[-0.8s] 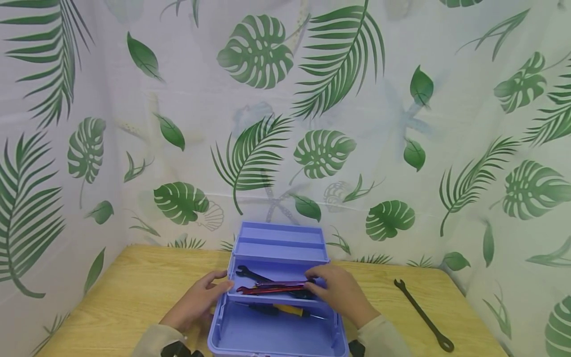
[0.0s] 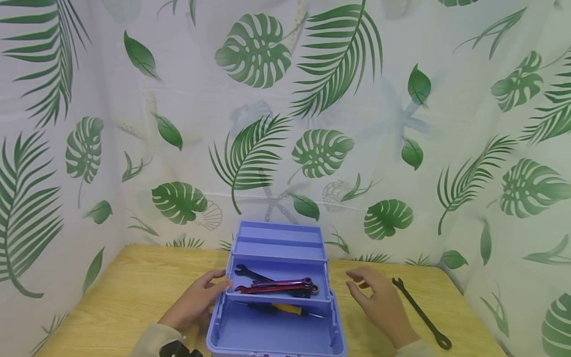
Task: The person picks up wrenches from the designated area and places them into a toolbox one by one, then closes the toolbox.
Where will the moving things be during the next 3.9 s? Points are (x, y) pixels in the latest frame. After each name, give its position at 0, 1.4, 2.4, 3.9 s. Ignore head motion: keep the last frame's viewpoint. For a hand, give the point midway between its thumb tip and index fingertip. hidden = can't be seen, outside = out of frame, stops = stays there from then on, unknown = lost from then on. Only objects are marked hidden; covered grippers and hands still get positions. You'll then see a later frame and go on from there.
large black combination wrench: (421, 312) hidden (421, 313) (417, 301)
right hand: (350, 271) (380, 279) (430, 320) (429, 314)

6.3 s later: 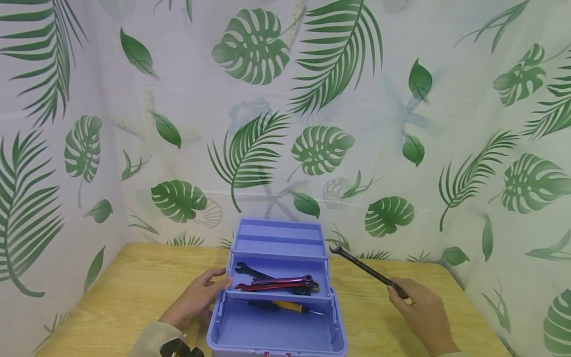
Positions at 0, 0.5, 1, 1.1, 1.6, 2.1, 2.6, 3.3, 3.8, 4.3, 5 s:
large black combination wrench: (368, 271) (362, 272) (347, 278) (343, 278) (322, 280) (294, 285) (282, 288) (276, 291) stops
right hand: (389, 278) (383, 278) (372, 281) (369, 280) (351, 278) (326, 278) (317, 279) (329, 263) (345, 267) (334, 270) (331, 263)

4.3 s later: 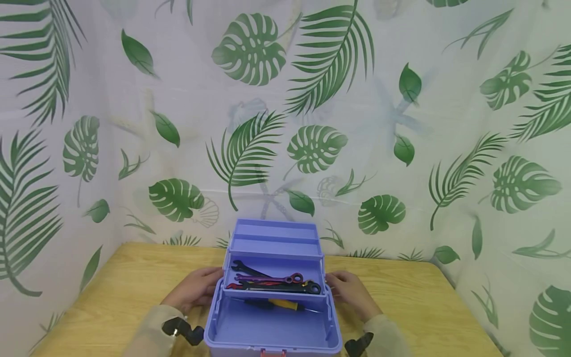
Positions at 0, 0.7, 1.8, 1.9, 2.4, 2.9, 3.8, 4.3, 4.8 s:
purple toolbox with white lid and pink handle: (274, 293) (275, 289) (276, 287) (276, 287) (278, 282) (282, 286) (290, 274) (291, 269) (291, 269)
left hand: (239, 262) (241, 260) (240, 247) (237, 244) (234, 237) (244, 238) (255, 255) (257, 255) (270, 261)
right hand: (330, 268) (327, 262) (333, 250) (333, 249) (340, 247) (351, 249) (342, 264) (342, 263) (340, 275)

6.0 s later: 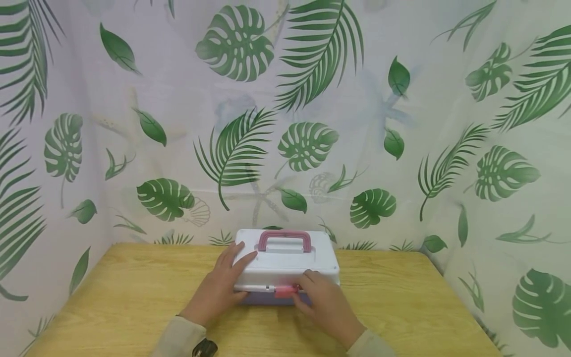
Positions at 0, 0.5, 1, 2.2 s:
left hand: (264, 265) (264, 264) (265, 266) (257, 252)
right hand: (301, 282) (294, 282) (293, 286) (328, 256)

